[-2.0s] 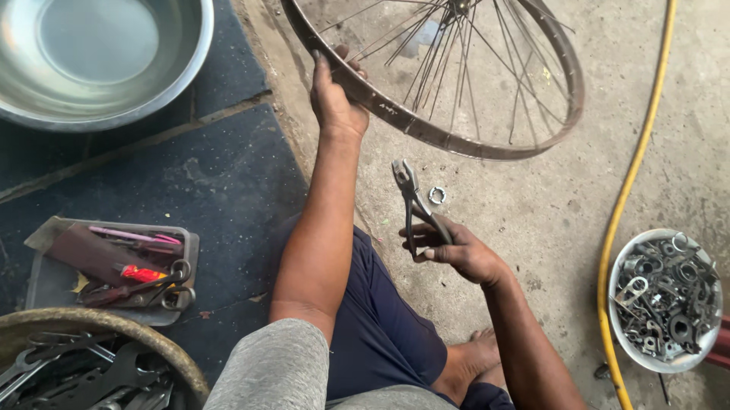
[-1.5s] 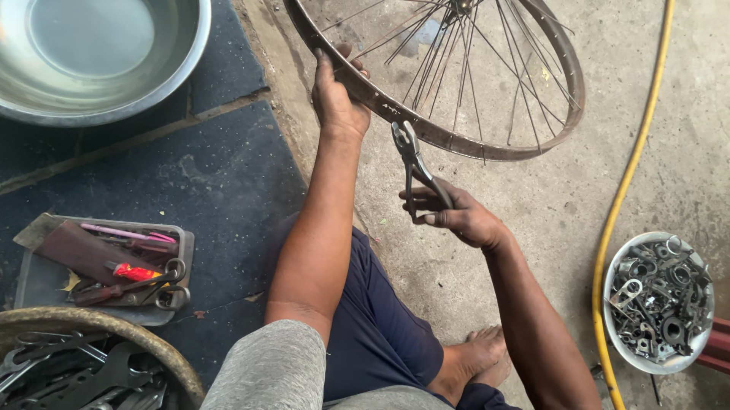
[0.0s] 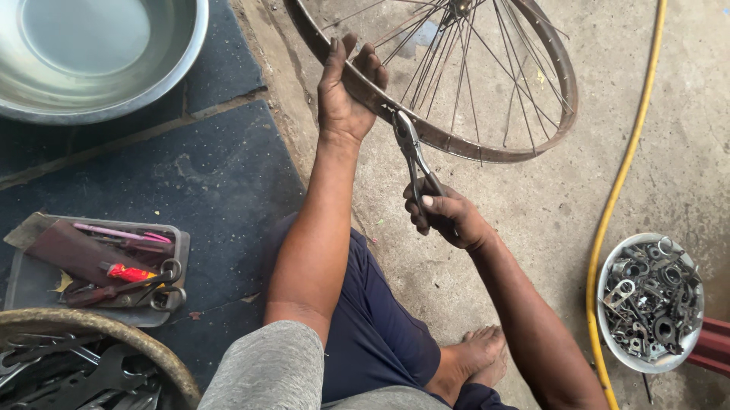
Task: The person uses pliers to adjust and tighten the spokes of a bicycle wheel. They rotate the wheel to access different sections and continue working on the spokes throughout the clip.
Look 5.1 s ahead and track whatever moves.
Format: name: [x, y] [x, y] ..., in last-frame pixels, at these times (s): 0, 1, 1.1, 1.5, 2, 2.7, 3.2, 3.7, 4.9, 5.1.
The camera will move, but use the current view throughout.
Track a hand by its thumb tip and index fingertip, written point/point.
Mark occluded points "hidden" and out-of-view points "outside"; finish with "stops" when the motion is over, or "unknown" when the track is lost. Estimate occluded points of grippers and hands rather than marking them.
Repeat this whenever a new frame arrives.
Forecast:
rusty spoked bicycle wheel: [443, 36] [433, 60] [438, 67] [437, 91] [450, 64] [462, 68] [463, 40] [482, 19] [478, 37] [479, 38]
metal pliers: [417, 162] [434, 164] [436, 166] [461, 146] [435, 172] [428, 165] [433, 167] [445, 173] [466, 168] [466, 174]
left hand: [337, 45]/[352, 40] [339, 50]/[351, 58] [346, 52]/[357, 60] [361, 58]/[372, 64] [358, 52]/[370, 60] [360, 46]/[373, 53] [358, 39]/[377, 44] [401, 59]/[420, 55] [422, 77]/[437, 67] [422, 76]/[439, 66]
right hand: [427, 204]/[407, 195] [435, 203]/[474, 186] [441, 205]/[479, 191] [459, 176]/[493, 163] [425, 214]/[445, 196] [429, 203]/[429, 193] [436, 206]/[408, 191] [430, 202]/[410, 184] [458, 204]/[434, 172] [456, 206]/[432, 176]

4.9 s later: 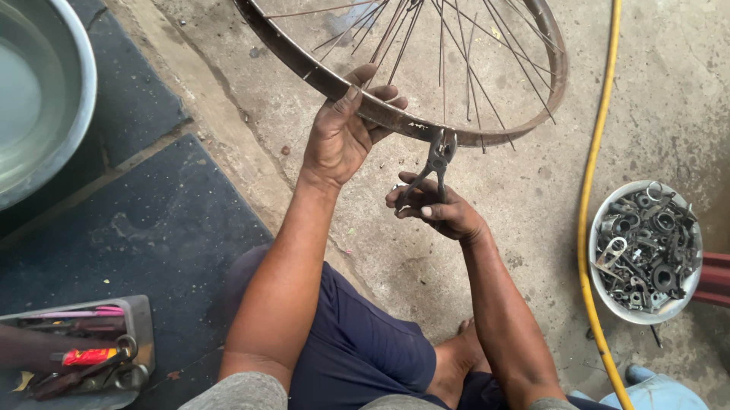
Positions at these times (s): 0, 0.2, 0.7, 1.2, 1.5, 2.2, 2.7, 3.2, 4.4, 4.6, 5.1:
rusty spoked bicycle wheel: [411, 28] [411, 29] [419, 34] [418, 36] [416, 38] [416, 25] [425, 9] [400, 16] [358, 10] [368, 3] outside
metal pliers: [432, 169] [433, 176] [435, 180] [434, 178] [435, 179] [431, 171] [425, 157] [432, 178] [378, 215] [382, 209] [390, 207]
left hand: [353, 91]/[372, 70] [353, 89]/[373, 69] [354, 91]/[376, 70] [355, 92]/[376, 72] [351, 92]/[376, 73] [355, 92]/[371, 87] [356, 94]/[365, 81] [352, 102]/[372, 93] [227, 64]/[265, 51] [310, 105]/[317, 94] [223, 77]/[221, 64]
right hand: [428, 213]/[400, 176] [426, 216]/[399, 182] [428, 221]/[398, 185] [426, 217]/[398, 183] [424, 211]/[399, 198] [413, 199]/[399, 190] [403, 169]/[415, 179] [409, 204]/[421, 201] [382, 260]/[367, 215] [386, 249]/[367, 208] [388, 247]/[377, 204]

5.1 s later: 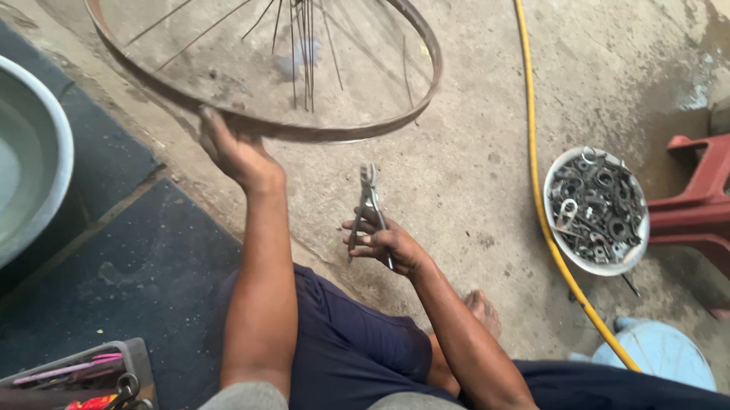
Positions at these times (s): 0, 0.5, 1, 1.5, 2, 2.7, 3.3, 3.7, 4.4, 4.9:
rusty spoked bicycle wheel: [274, 28] [296, 32] [310, 31] [310, 26] [304, 25] [305, 24] [303, 23] [326, 51] [343, 58] [338, 59]
metal pliers: [370, 208] [374, 212] [369, 203] [377, 87] [370, 71] [367, 69] [368, 71] [378, 108] [387, 129] [423, 164]
left hand: [206, 112]/[203, 107] [251, 109]/[271, 101] [272, 106]/[298, 102] [281, 110]/[309, 112] [273, 114]/[315, 109] [271, 122]/[318, 109] [286, 110]/[317, 116] [324, 112]/[351, 124] [360, 136]/[367, 137] [363, 138]/[370, 130]
right hand: [374, 242]/[358, 210] [374, 242]/[358, 210] [376, 247]/[360, 208] [396, 133]/[400, 111] [390, 106]/[399, 95] [398, 97]/[390, 81] [379, 108]/[398, 100] [400, 143]/[411, 132] [411, 162]/[421, 153] [445, 198]/[422, 168]

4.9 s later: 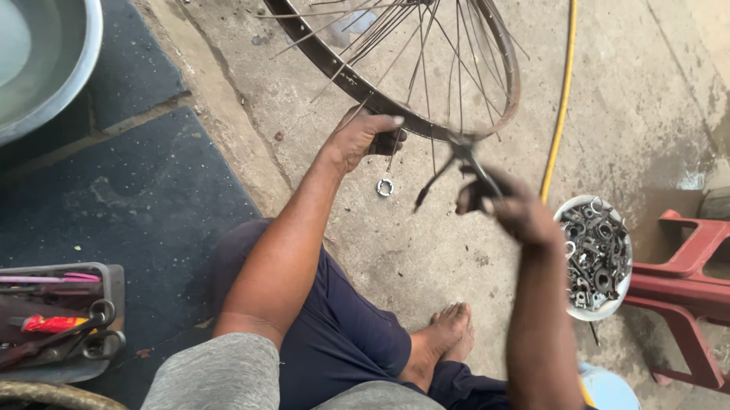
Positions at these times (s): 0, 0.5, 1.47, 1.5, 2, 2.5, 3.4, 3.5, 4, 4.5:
rusty spoked bicycle wheel: [399, 28] [402, 37] [415, 41] [411, 38] [415, 45] [418, 47] [412, 36] [414, 25] [416, 5] [434, 36]
metal pliers: [461, 163] [546, 186] [406, 192] [405, 196] [382, 208] [395, 181] [405, 173] [412, 170] [422, 175] [425, 197]
left hand: [400, 120]/[406, 113] [399, 113]/[400, 115] [388, 99]/[391, 105] [389, 100]/[391, 104] [396, 104]/[404, 116] [402, 106]/[407, 109] [412, 111]/[419, 112] [410, 110]/[421, 91] [414, 121]/[427, 104] [415, 152]/[451, 125]
right hand: [477, 202]/[456, 166] [532, 220]/[538, 198] [396, 239]/[373, 215] [393, 240]/[368, 218] [374, 254]/[365, 200] [396, 227]/[376, 183] [416, 210]/[381, 206] [418, 209]/[381, 207] [408, 216]/[389, 202] [412, 233]/[410, 212]

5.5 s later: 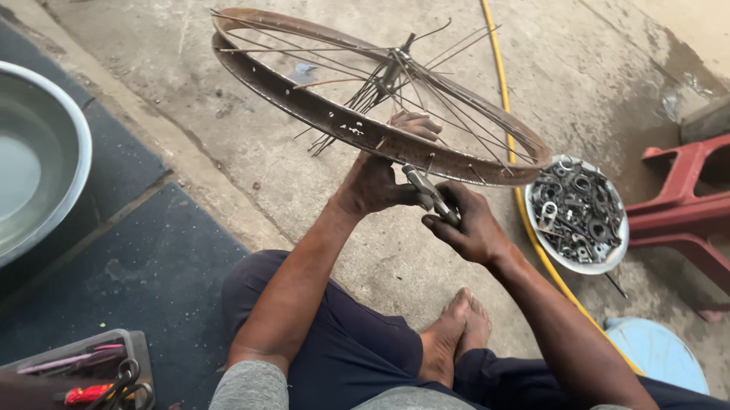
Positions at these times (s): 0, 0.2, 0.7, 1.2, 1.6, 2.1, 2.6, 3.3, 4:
rusty spoked bicycle wheel: [382, 93] [397, 95] [378, 104] [358, 84] [345, 86] [350, 80] [341, 91] [320, 72] [345, 46]
metal pliers: [430, 195] [459, 183] [424, 208] [402, 241] [411, 233] [381, 224] stops
left hand: [433, 209]/[433, 145] [455, 187]/[447, 128] [397, 191]/[407, 115] [276, 113]/[309, 84] [249, 109]/[287, 109] [240, 107]/[278, 118] [283, 127]/[307, 110] [261, 133]/[284, 84] [297, 161]/[326, 133]
right hand: [426, 222]/[435, 193] [448, 191]/[477, 176] [421, 216]/[431, 185] [394, 235]/[386, 243] [406, 226]/[404, 234] [452, 180]/[429, 188] [506, 155]/[465, 153] [422, 204]/[411, 206] [477, 108]/[483, 93]

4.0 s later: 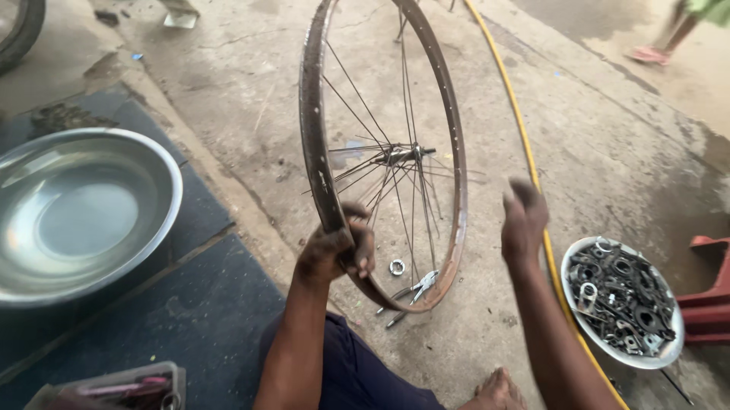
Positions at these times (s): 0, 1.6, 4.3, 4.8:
rusty spoked bicycle wheel: [386, 150] [521, 152] [497, 190] [502, 180]
left hand: [341, 235]/[367, 213] [500, 229]/[505, 216] unknown
right hand: [508, 197]/[514, 183] [540, 225]/[538, 213] [509, 198]/[503, 203] [500, 195]/[488, 195]

